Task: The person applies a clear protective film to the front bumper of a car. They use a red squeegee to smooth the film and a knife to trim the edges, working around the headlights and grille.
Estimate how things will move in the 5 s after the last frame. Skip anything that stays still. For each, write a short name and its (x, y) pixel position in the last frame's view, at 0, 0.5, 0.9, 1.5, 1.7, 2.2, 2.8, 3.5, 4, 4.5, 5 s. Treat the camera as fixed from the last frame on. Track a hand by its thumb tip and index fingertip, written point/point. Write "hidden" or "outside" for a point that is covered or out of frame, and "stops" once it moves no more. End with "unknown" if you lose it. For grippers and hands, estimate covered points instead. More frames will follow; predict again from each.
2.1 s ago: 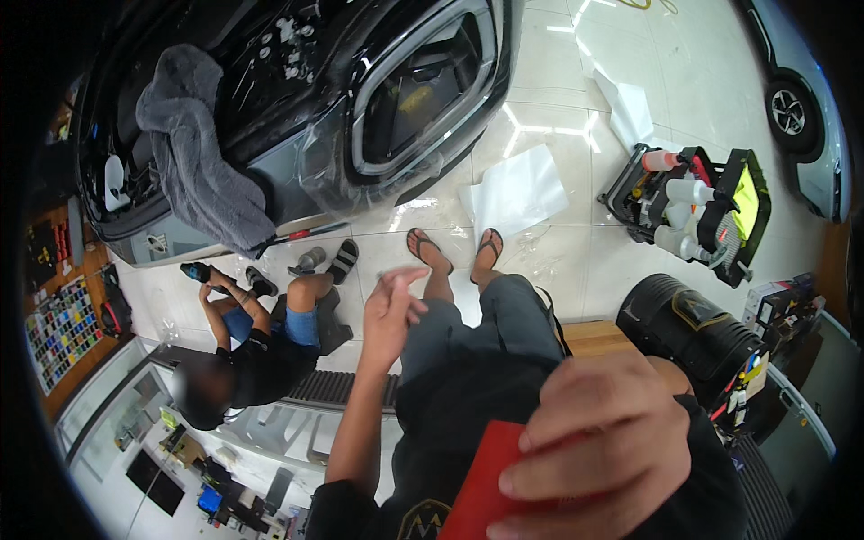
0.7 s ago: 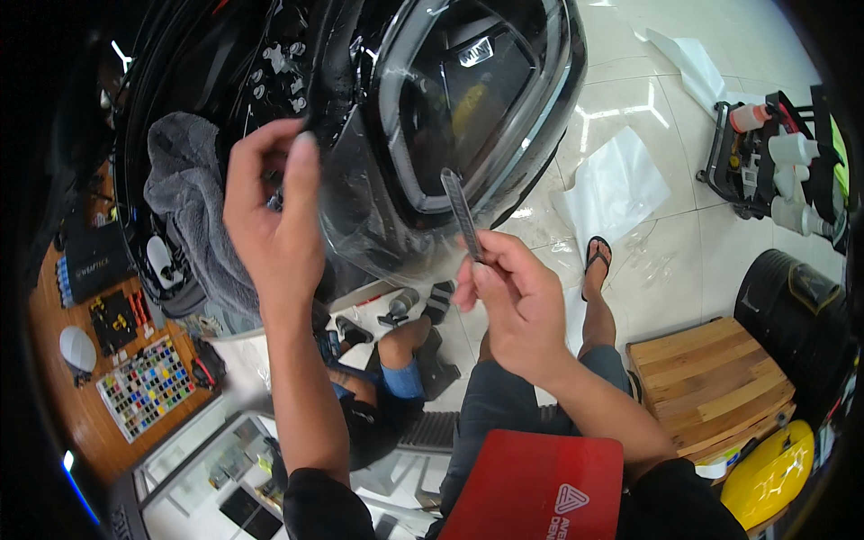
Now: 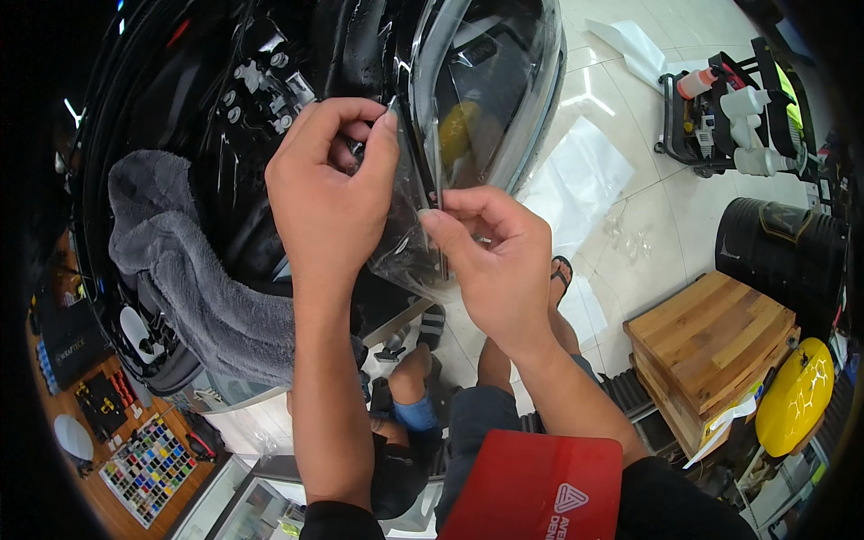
silver utility knife: (433, 196) (427, 186) (424, 183) (428, 180) (426, 176) (422, 180) (423, 214) (421, 234) (426, 247) (434, 259) (444, 265)
left hand: (386, 125)/(377, 119) (382, 128)/(373, 125) (382, 126)/(373, 123) (382, 131)/(375, 125) (382, 131)/(375, 125) (379, 132)/(372, 126) (375, 127)/(369, 125) (366, 123)/(362, 119) (367, 119)/(358, 116) (365, 116)/(356, 111) (362, 115)/(353, 110)
right hand: (427, 214)/(436, 207) (426, 214)/(430, 205) (420, 216)/(426, 205) (429, 210)/(433, 201) (429, 214)/(431, 197) (422, 212)/(427, 206) (425, 237)/(430, 231) (424, 259)/(433, 254) (429, 273)/(438, 268) (441, 281)/(450, 275) (451, 282)/(460, 276)

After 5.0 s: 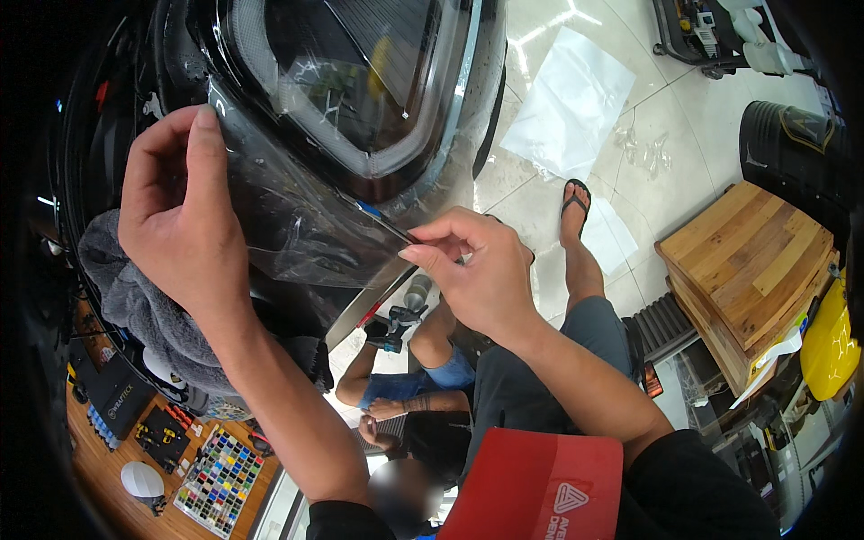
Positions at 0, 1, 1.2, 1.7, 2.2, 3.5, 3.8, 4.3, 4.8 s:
silver utility knife: (397, 231) (423, 230) (423, 236) (420, 252) (423, 233) (413, 263) (421, 264) (446, 285) (503, 316)
left hand: (206, 113)/(204, 110) (199, 118)/(189, 107) (199, 118)/(191, 110) (204, 124)/(194, 122) (360, 237)/(359, 251) (346, 257)/(353, 261) (340, 259)/(351, 263) (346, 256)/(351, 262) (362, 259)/(357, 266)
right hand: (410, 250)/(421, 239) (439, 242)/(440, 230) (435, 251)/(441, 239) (437, 281)/(441, 277) (450, 259)/(457, 262) (426, 287)/(440, 299) (436, 285)/(450, 296) (466, 309)/(481, 316) (539, 306)/(548, 299)

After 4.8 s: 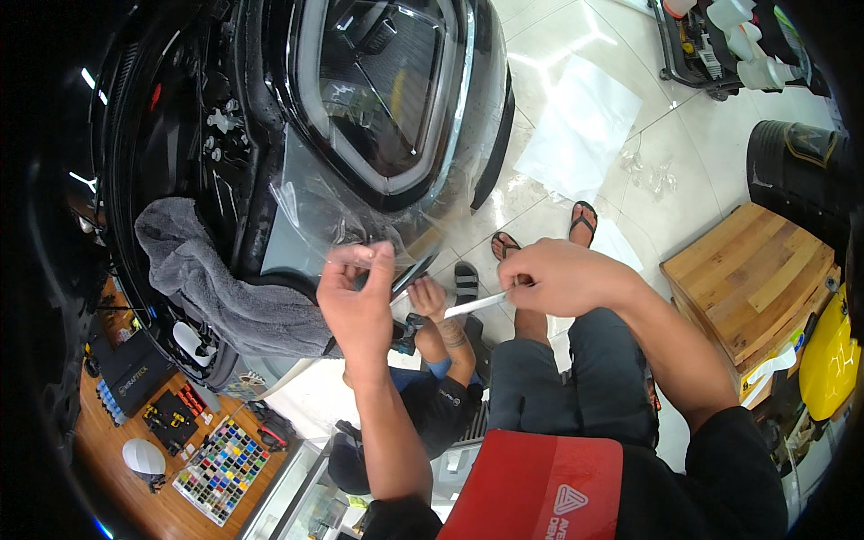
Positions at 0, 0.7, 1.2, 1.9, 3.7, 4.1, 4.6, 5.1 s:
red squeegee: (537, 487) (537, 487) (537, 487) (537, 487) (537, 487) (474, 138) (490, 111) (491, 76)
silver utility knife: (483, 302) (427, 192) (402, 175) (392, 164) (343, 262) (197, 258) (208, 247) (211, 238)
left hand: (380, 251)/(375, 256) (342, 253)/(343, 259) (329, 251)/(331, 257) (304, 233)/(308, 234) (335, 238)/(420, 234) (172, 249)/(193, 220) (188, 230)/(216, 202) (187, 222)/(218, 192)
right hand: (511, 296)/(520, 292) (402, 223)/(426, 212) (389, 218)/(414, 204) (383, 208)/(410, 191) (532, 370)/(521, 236) (359, 197)/(349, 164) (373, 159)/(368, 142) (376, 139)/(374, 120)

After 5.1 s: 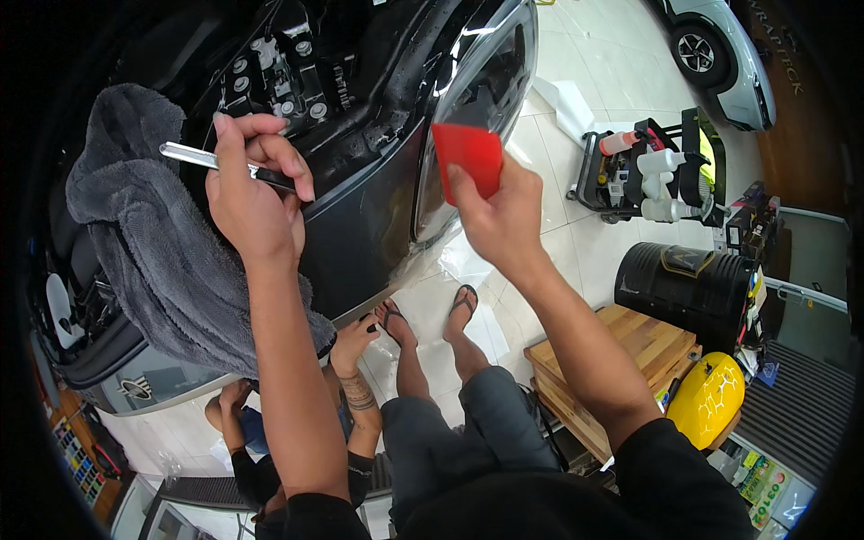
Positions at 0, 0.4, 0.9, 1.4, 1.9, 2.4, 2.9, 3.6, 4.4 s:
red squeegee: (468, 159) (429, 241) (414, 228) (417, 231) (561, 475) (495, 302) stops
silver utility knife: (229, 166) (227, 165) (230, 165) (233, 161) (197, 180) (316, 290) (407, 325) (448, 218) (442, 226)
left hand: (216, 123)/(278, 119) (216, 123)/(276, 118) (210, 121)/(269, 111) (212, 119)/(270, 110) (170, 149)/(233, 124) (257, 275)/(313, 140) (431, 347)/(363, 297) (384, 242)/(372, 225) (388, 256)/(375, 259)
right hand: (456, 175)/(457, 160) (429, 250)/(430, 238) (437, 244)/(441, 231) (442, 256)/(443, 244) (655, 368)/(653, 380) (560, 236)/(546, 220) (455, 265)/(441, 256) (453, 234)/(439, 229) (449, 239)/(448, 232)

